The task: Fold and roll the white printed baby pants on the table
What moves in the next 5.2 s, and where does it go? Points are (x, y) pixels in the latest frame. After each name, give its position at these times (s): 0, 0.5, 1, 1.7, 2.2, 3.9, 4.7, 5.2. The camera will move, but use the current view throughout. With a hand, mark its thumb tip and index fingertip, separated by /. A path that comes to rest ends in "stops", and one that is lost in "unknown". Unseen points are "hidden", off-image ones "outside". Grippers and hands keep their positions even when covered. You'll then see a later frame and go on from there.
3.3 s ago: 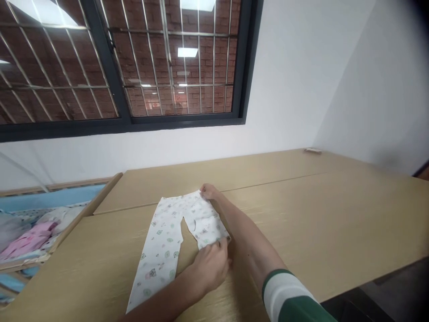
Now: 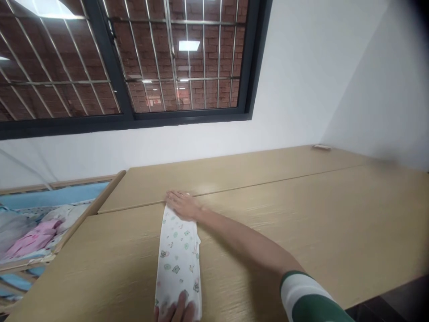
white printed baby pants: (179, 255) (181, 265) (186, 277) (187, 239) (185, 235) (189, 248) (190, 232) (191, 234)
right hand: (172, 210)/(166, 199) outside outside (185, 210)/(181, 202) (169, 282)/(155, 267) (208, 257)/(200, 256) (190, 239)/(185, 218) (195, 237)/(191, 216)

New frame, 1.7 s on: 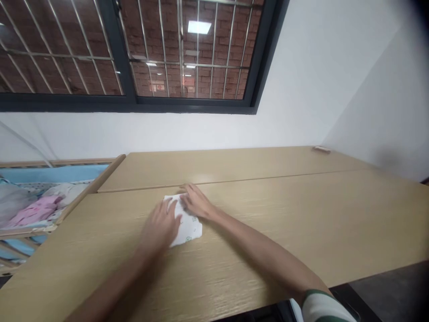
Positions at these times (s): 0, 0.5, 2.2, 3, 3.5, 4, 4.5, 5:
white printed baby pants: (182, 222) (180, 217) (184, 229) (186, 216) (186, 217) (185, 217) (186, 219) (181, 208)
left hand: (178, 215)/(177, 204) (192, 273)/(187, 255) (170, 234)/(169, 237) (191, 226)/(186, 204) (186, 229)/(181, 206) (183, 229)/(178, 205) (184, 230)/(183, 209) (173, 209)/(176, 211)
right hand: (182, 196)/(179, 188) (163, 256)/(151, 243) (201, 238)/(193, 237) (185, 222)/(182, 203) (190, 220)/(188, 202) (191, 220)/(188, 203) (190, 228)/(187, 205) (193, 206)/(191, 198)

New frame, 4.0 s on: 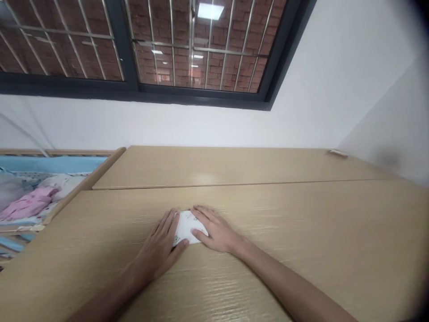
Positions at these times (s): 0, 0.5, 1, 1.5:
left hand: (185, 241)/(180, 213) (185, 243)/(186, 218) (175, 220)/(177, 222) (172, 227)/(171, 214)
right hand: (194, 231)/(191, 210) (193, 242)/(191, 214) (198, 218)/(196, 208) (186, 209)/(187, 203)

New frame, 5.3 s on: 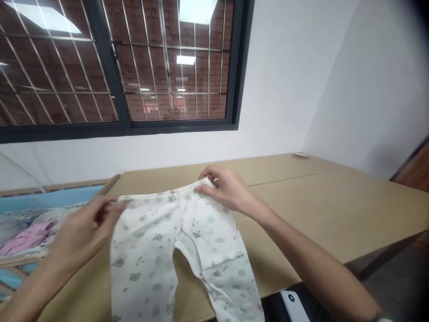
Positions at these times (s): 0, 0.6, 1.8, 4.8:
white printed baby pants: (178, 241) (179, 238) (181, 228) (165, 248)
right hand: (197, 188)/(200, 184) (197, 193)/(195, 193) (197, 191)/(196, 190) (164, 214)/(158, 208)

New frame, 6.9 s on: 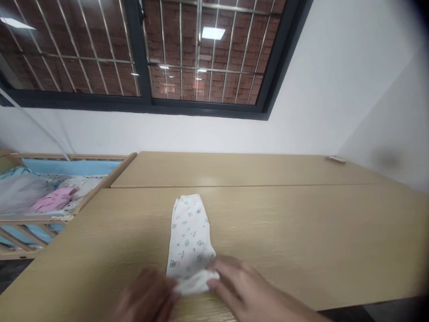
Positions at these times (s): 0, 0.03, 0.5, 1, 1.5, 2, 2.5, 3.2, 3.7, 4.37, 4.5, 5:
white printed baby pants: (191, 246) (191, 241) (191, 220) (190, 216) (189, 219) (190, 219) (190, 219) (190, 219) (186, 212) (186, 233) (185, 228) (186, 224)
left hand: (172, 293)/(177, 287) (174, 273)/(178, 269) (183, 195)/(181, 194) (198, 263)/(193, 252) (199, 261)/(192, 239) (199, 261)/(193, 237) (190, 252)/(192, 247) (185, 251)/(191, 243) (174, 239)/(182, 240) (178, 225)/(173, 231) (175, 219)/(167, 228) (173, 215)/(171, 208)
right hand: (212, 280)/(201, 276) (209, 265)/(200, 262) (198, 195)/(196, 193) (175, 246)/(165, 237) (187, 196)/(185, 189) (188, 197)/(186, 190) (189, 197)/(186, 191) (189, 198)/(186, 192) (182, 227)/(179, 215) (192, 225)/(190, 223) (190, 219)/(189, 215) (191, 213)/(194, 209)

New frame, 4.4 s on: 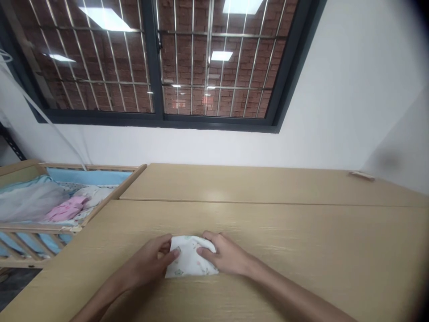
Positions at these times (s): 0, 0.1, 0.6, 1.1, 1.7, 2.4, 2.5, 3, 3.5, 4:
white printed baby pants: (191, 257) (190, 251) (192, 245) (191, 244) (194, 251) (196, 241) (196, 241) (190, 249) (194, 235) (199, 238)
left hand: (182, 247)/(177, 253) (180, 239)/(171, 249) (178, 233)/(177, 226) (189, 258)/(193, 259) (193, 260)/(194, 238) (184, 268)/(195, 243) (181, 267)/(192, 241) (173, 264)/(185, 240) (185, 226)/(184, 221) (188, 228)/(190, 225)
right hand: (198, 247)/(196, 245) (196, 240)/(195, 235) (197, 232)/(201, 227) (196, 232)/(198, 231) (194, 237)/(191, 236) (173, 279)/(172, 239) (174, 276)/(176, 235) (195, 244)/(196, 223) (202, 227)/(206, 213) (207, 232)/(213, 231)

